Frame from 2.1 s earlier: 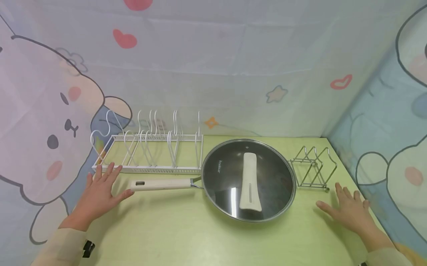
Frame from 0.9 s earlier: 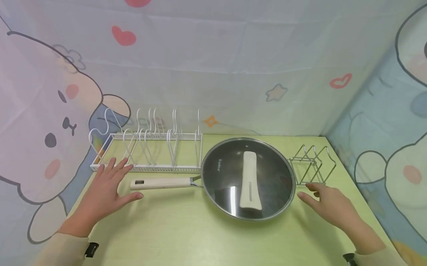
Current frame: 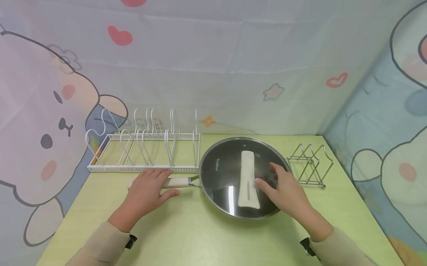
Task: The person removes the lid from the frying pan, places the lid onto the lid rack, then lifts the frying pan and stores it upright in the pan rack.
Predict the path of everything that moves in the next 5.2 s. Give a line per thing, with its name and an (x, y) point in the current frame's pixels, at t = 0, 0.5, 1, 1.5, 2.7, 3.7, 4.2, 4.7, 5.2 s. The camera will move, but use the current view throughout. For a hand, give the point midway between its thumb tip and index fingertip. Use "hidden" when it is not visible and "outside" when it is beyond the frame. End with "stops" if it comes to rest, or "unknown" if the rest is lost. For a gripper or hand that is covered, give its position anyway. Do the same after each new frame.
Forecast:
glass lid with cream handle: (246, 177) (246, 177) (246, 177) (246, 177) (246, 178) (247, 178) (247, 178) (246, 171) (246, 167)
left hand: (176, 179) (184, 182) stops
right hand: (260, 169) (246, 167) (241, 167) (242, 168) (248, 170) (247, 172) (247, 172) (253, 163) (253, 159)

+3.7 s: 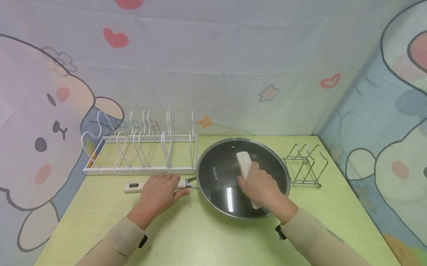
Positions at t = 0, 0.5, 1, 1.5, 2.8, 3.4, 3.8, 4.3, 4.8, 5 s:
glass lid with cream handle: (244, 178) (244, 178) (243, 172) (242, 168) (246, 159) (254, 159) (256, 158) (259, 157) stops
right hand: (244, 172) (244, 172) (249, 164) (250, 160) (252, 159) (260, 161) (261, 161) stops

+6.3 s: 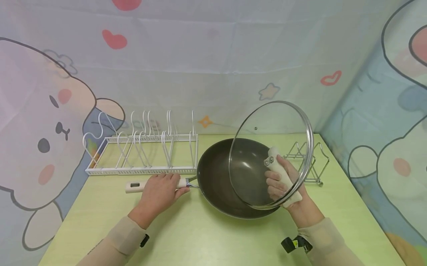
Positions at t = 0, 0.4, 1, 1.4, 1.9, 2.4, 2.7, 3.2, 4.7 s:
glass lid with cream handle: (272, 155) (277, 155) (281, 156) (284, 158) (287, 157) (299, 152) (311, 146) (331, 138) (372, 120)
left hand: (182, 185) (182, 184) (182, 183) (182, 182) (189, 178) (207, 175) (222, 171) (242, 166) (288, 163)
right hand: (268, 157) (273, 157) (273, 158) (275, 159) (277, 158) (288, 154) (298, 149) (313, 142) (356, 129)

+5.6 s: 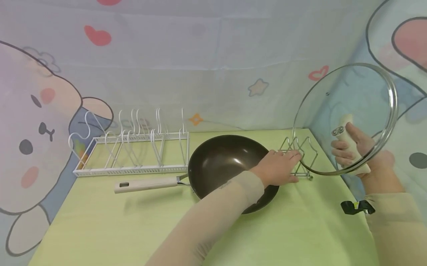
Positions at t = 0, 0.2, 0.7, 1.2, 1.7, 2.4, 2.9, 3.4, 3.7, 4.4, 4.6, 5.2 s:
glass lid with cream handle: (345, 120) (338, 123) (321, 128) (309, 134) stops
left hand: (294, 165) (293, 165) (291, 163) (290, 162) (289, 163) (281, 166) (268, 168) (234, 171) (214, 168) (179, 170) (175, 171) (171, 175)
right hand: (334, 129) (330, 131) (315, 135) (306, 137) (304, 138) (304, 139) (304, 139) (305, 143) (305, 142) unknown

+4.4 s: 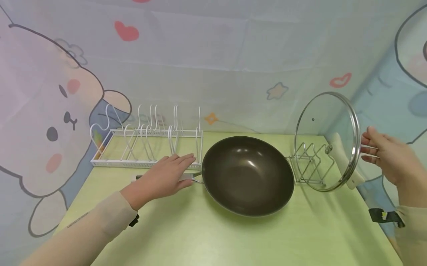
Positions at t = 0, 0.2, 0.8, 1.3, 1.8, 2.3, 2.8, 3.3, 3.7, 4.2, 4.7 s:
left hand: (194, 168) (190, 169) (185, 172) (183, 174) stops

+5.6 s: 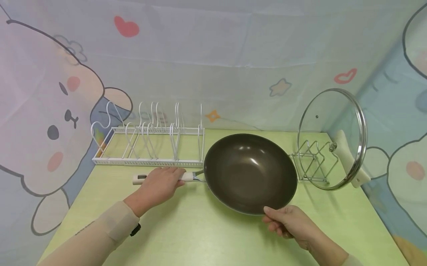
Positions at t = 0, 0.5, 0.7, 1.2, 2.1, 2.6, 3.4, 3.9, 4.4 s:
dark frying pan with cream handle: (250, 174) (252, 169) (251, 163) (250, 158) (247, 152) (245, 150) (241, 148) stops
left hand: (184, 175) (186, 176) (189, 176) (193, 178) (203, 182) (208, 186) (225, 199) (229, 198) (232, 197)
right hand: (259, 211) (260, 203) (264, 194) (268, 185) (272, 172) (273, 166) (274, 156) (273, 152) (273, 151)

